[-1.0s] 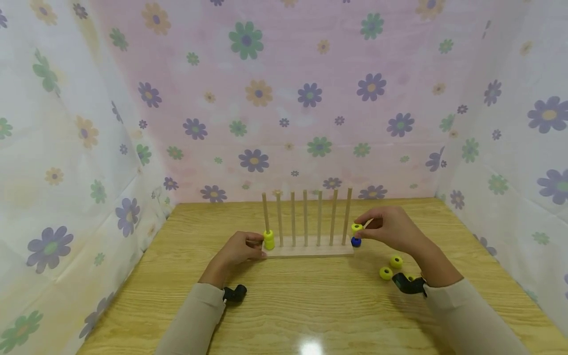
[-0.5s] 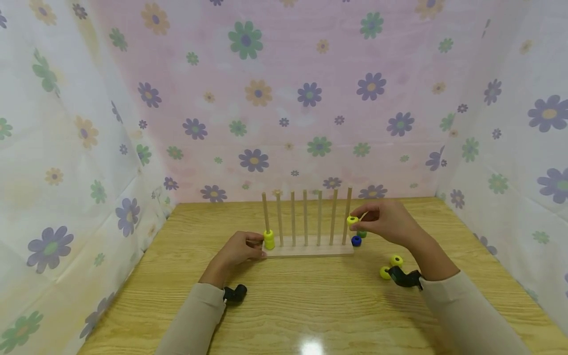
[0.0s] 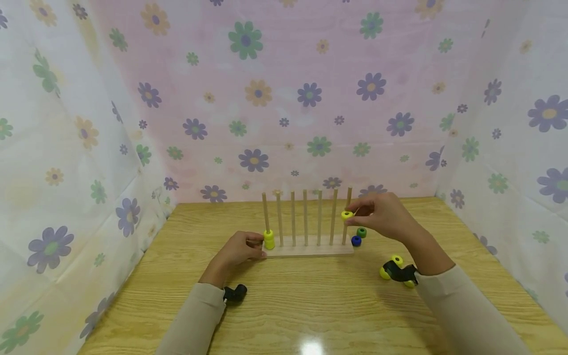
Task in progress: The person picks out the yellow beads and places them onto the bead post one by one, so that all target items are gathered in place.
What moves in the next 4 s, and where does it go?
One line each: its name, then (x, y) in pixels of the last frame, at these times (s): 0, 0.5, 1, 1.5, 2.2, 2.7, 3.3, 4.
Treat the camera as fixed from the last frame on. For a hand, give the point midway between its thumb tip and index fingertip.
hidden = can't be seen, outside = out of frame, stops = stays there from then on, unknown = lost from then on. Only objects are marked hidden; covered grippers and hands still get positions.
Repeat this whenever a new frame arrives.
yellow bead: (347, 215) (340, 210) (332, 206) (324, 200) (317, 193) (304, 189) (292, 189) (281, 188)
right hand: (351, 220) (345, 213) (337, 210) (330, 205) (322, 197) (309, 192) (295, 192) (286, 190)

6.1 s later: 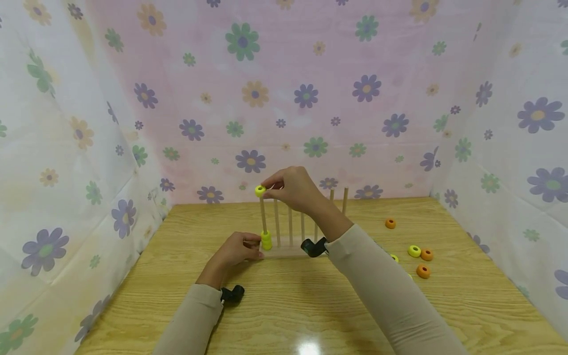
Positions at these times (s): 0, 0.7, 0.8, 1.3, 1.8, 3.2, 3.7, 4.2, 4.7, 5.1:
yellow bead: (260, 191) (260, 192) (259, 192) (259, 192) (260, 193) (261, 196) (265, 230) stops
right hand: (266, 192) (266, 194) (266, 194) (266, 195) (266, 196) (268, 197) (268, 197) (272, 195) (286, 197) (301, 203)

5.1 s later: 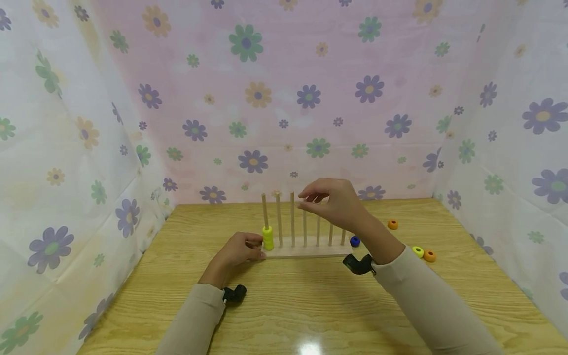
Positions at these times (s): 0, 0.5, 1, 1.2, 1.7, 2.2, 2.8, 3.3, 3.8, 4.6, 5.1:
right hand: (303, 203) (324, 215) (341, 225) (346, 229) (359, 233) (372, 237) (389, 241) (399, 250) (399, 255) stops

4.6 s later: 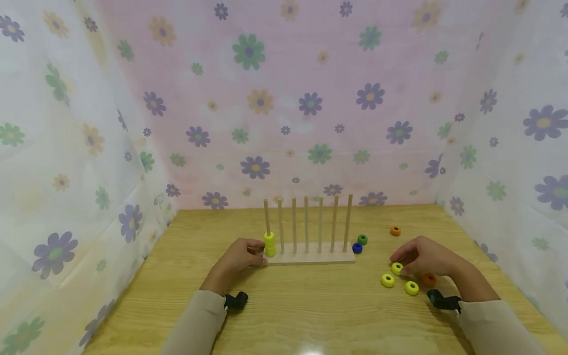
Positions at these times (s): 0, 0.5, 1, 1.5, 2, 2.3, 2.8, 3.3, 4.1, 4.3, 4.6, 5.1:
yellow bead: (397, 268) (395, 264) (390, 255) (388, 242) (382, 234) (378, 229) (372, 223) (366, 219) (352, 215) (348, 214) (342, 214) (332, 210)
right hand: (401, 268) (400, 265) (395, 256) (392, 244) (387, 236) (385, 232) (379, 225) (372, 221) (360, 217) (356, 216) (350, 216) (339, 212)

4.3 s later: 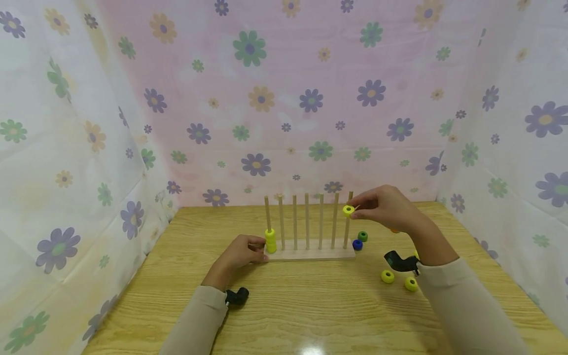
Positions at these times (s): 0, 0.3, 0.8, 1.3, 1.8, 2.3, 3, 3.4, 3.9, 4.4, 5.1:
yellow bead: (348, 211) (342, 211) (333, 207) (322, 206) (311, 204) (301, 202) (288, 198) (282, 195) (274, 194) (269, 193) (266, 194)
right hand: (356, 213) (351, 213) (340, 210) (329, 208) (317, 206) (308, 204) (294, 200) (289, 197) (280, 196) (276, 195) (272, 196)

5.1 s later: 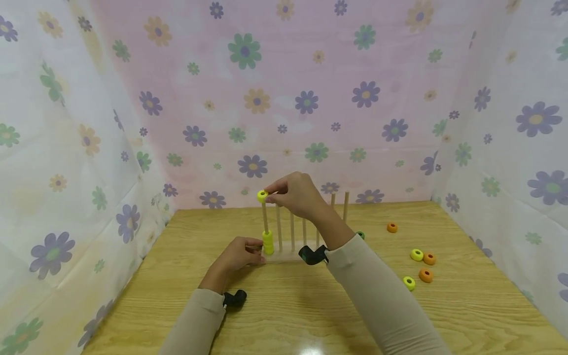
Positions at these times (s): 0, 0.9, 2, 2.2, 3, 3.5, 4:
yellow bead: (263, 195) (261, 195) (260, 197) (261, 197) (262, 198) (261, 198) (266, 227)

